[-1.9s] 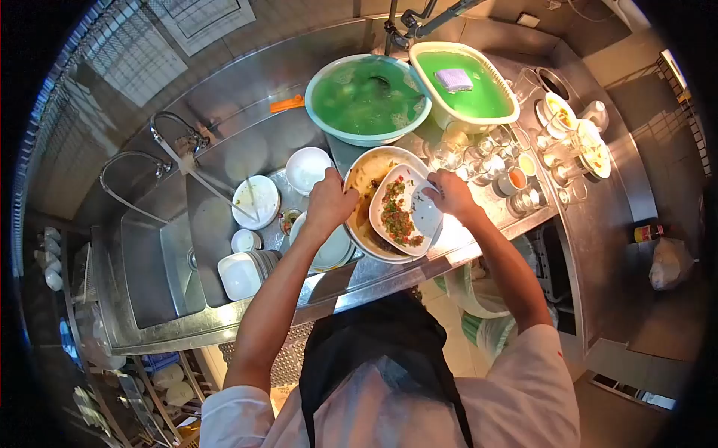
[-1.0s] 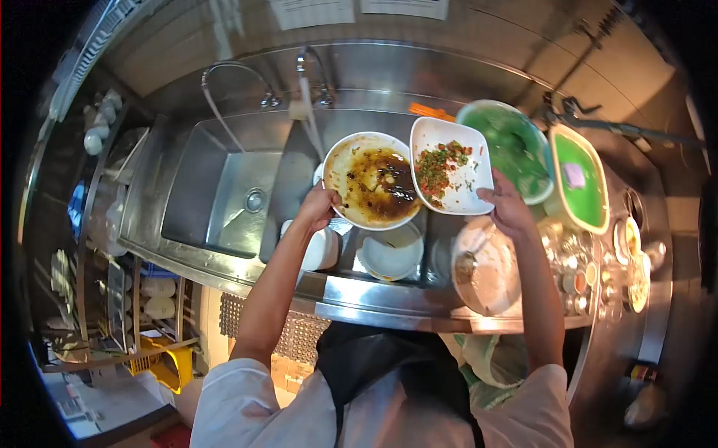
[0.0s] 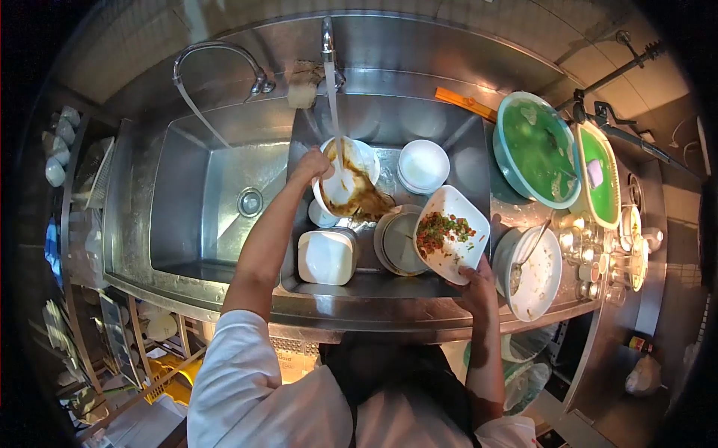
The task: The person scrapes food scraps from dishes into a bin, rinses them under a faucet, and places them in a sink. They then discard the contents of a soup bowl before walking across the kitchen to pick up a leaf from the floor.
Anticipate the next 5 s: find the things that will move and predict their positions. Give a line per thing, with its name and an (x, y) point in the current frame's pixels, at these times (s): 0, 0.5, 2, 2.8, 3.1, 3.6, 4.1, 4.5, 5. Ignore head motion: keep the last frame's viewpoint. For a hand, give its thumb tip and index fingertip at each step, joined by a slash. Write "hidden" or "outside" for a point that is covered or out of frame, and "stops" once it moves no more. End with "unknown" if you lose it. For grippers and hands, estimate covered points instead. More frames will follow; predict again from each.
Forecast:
round white bowl with brown sauce: (346, 179) (355, 164) (396, 215) (415, 238) stops
square white dish with chili scraps: (451, 234) (456, 248) (457, 263) (349, 184) (367, 188) (335, 158) (331, 139) (345, 130) (358, 128)
left hand: (323, 160)/(316, 152) (329, 168)/(330, 162) (399, 194)/(396, 187) (382, 266)/(378, 253) (317, 277)/(315, 263) (327, 173)/(308, 165) (301, 160)/(293, 160) (299, 172)/(295, 170) (297, 147)/(302, 150)
right hand: (464, 268)/(469, 242) (466, 283)/(471, 257) (466, 294)/(480, 266) (360, 197)/(360, 182) (385, 196)/(379, 178) (343, 178)/(335, 173) (336, 163)/(321, 149) (346, 151)/(323, 137) (360, 147)/(331, 142)

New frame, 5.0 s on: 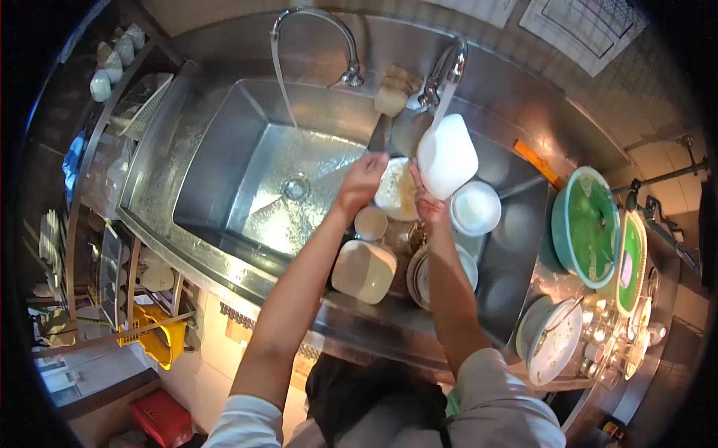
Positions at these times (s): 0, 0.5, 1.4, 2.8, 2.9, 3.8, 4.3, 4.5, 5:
square white dish with chili scraps: (447, 157) (369, 249) (364, 273) stops
wide shallow white bowl: (554, 340) (554, 340) (552, 339) (406, 183) (406, 194) (448, 278) stops
metal serving spoon: (552, 328) (552, 328) (577, 334) (564, 307) (559, 306) (415, 186) (415, 178) (503, 204) hidden
left hand: (388, 156)/(387, 159) (380, 220)/(388, 221) (539, 329)/(538, 309) (405, 150)/(402, 160) (412, 170)/(405, 170) (446, 256)/(435, 244) (406, 216)/(409, 215) (412, 150)/(423, 151) (510, 288)/(512, 281)
right hand: (443, 176)/(416, 161) (465, 295)/(482, 271) (586, 359)/(586, 361) (556, 332)/(556, 330) (550, 333)/(551, 330) (429, 200)/(428, 195) (425, 198)/(416, 194) (519, 237)/(516, 228) (603, 292)/(602, 291)

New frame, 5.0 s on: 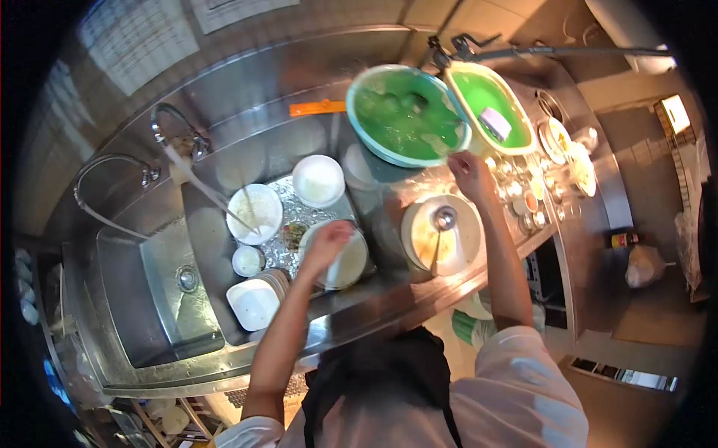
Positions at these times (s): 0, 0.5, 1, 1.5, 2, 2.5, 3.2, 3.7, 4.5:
white bowl with yellow residue: (445, 235) (448, 233) (277, 206) (235, 201) (299, 172) (317, 180) stops
metal ladle: (440, 232) (472, 233) (451, 225) (394, 234) (379, 250) (389, 232) (229, 212) (407, 128) (429, 129)
left hand: (349, 234)/(350, 225) (416, 234)/(409, 220) (264, 243)/(260, 228) (212, 195)/(217, 171) (286, 188)/(283, 183) (305, 189)/(291, 193) (238, 263)/(241, 257) (282, 196)/(287, 186) (421, 225)/(413, 227)
right hand: (449, 160)/(451, 159) (470, 243)/(469, 247) (461, 253)/(454, 256) (398, 260)/(394, 262) (379, 269)/(376, 272) (407, 245)/(404, 233) (235, 218)/(230, 218) (425, 127)/(428, 123) (537, 271)/(531, 273)

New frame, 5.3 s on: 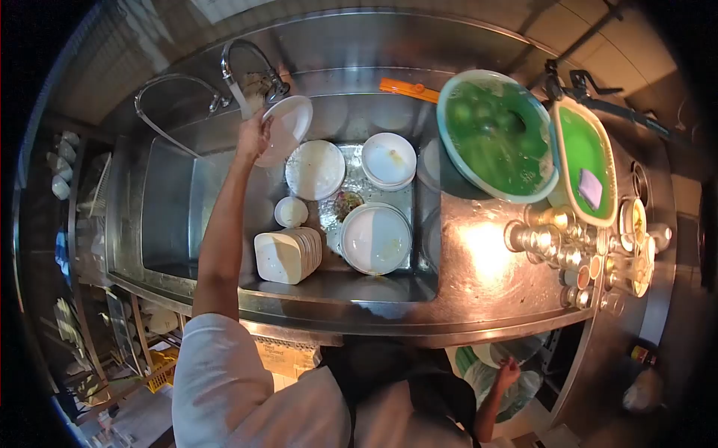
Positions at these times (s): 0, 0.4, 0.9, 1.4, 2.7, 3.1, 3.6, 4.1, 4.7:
small white plate: (282, 131) (315, 172) (352, 174) hidden hidden hidden hidden hidden hidden
stack of large white plates: (644, 263) hidden hidden hidden (636, 264) (627, 306) (603, 362) (587, 385) (503, 317)
small white bowl: hidden hidden hidden hidden (647, 249) (647, 249) (596, 341) (577, 370) (459, 293)
left hand: (274, 119)/(270, 120) (297, 168)/(293, 169) (337, 170)/(336, 166) (355, 155)/(372, 165) (590, 299)/(579, 290) (629, 355)/(629, 348) (623, 340)/(611, 337) (602, 367)/(595, 356) (479, 321)/(467, 303)
right hand: (506, 356)/(503, 358) (388, 201)/(390, 202) (397, 184)/(397, 183) (397, 177)/(390, 184) (633, 286)/(632, 286) (620, 329)/(621, 327) (595, 383)/(597, 378) (578, 410)/(580, 405) (532, 336)/(542, 313)

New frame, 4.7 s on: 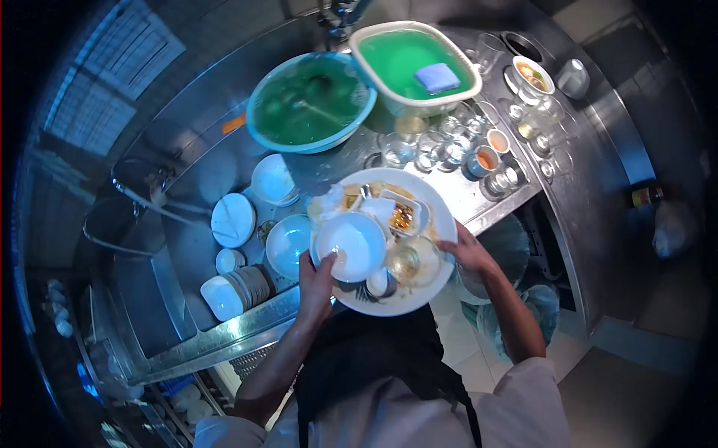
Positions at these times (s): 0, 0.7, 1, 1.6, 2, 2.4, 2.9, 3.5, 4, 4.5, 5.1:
stack of large white plates: (385, 242) (359, 215) stops
small white bowl: (350, 246) (334, 231) (330, 230) (332, 230) (338, 235) (336, 239) (334, 237) (214, 226) (198, 210) (210, 208) (227, 261)
short clear drinking glass: (412, 262) (412, 262) (386, 216) (492, 188) stops
left hand: (335, 254)/(324, 246) (325, 244)/(312, 240) (324, 243)/(298, 241) (318, 240)/(307, 232) (317, 240)/(307, 232) (316, 245)/(306, 234) (312, 237)/(311, 228) (204, 233)/(200, 228) (176, 214)/(188, 202) (184, 216)/(196, 211) (191, 240)/(195, 243)
right hand: (439, 244)/(440, 215) (402, 197)/(410, 174) (398, 207)/(395, 201) (488, 192)/(488, 186) (380, 206)/(370, 188) (374, 210)/(359, 187) (368, 214)/(361, 189) (215, 217)/(211, 202) (199, 206)/(202, 195) (215, 213)/(214, 212) (230, 257)/(233, 254)

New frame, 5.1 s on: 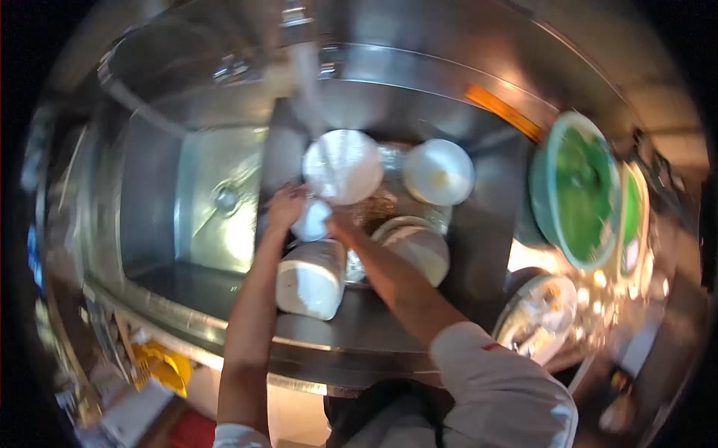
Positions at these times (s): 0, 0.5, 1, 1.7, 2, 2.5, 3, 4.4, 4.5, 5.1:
crumpled white napkin: (545, 312) (545, 312) (549, 335) hidden hidden hidden hidden hidden hidden hidden
small rectangular sauce dish: (551, 310) (551, 310) (551, 310) (551, 315) (512, 303) (340, 160) (299, 168) hidden hidden hidden
small round white sauce dish: (562, 321) (562, 321) (562, 321) (562, 321) (554, 333) (552, 335) (329, 168) hidden hidden hidden
left hand: (304, 186)/(299, 187) (517, 305)/(523, 285) (549, 354)/(548, 347) (553, 312)/(551, 305) (505, 309)/(501, 295) (323, 164)/(324, 155) (304, 172)/(297, 163) (542, 331)/(544, 334) (542, 332)/(543, 334) (534, 337)/(538, 339)
right hand: (321, 218)/(323, 213) (547, 332)/(562, 319) (550, 358)/(567, 340) (571, 355)/(572, 350) (560, 324)/(563, 319) (557, 335)/(563, 330) (331, 171)/(338, 167) (576, 347)/(577, 341) (568, 354)/(570, 348) (556, 374)/(556, 369)

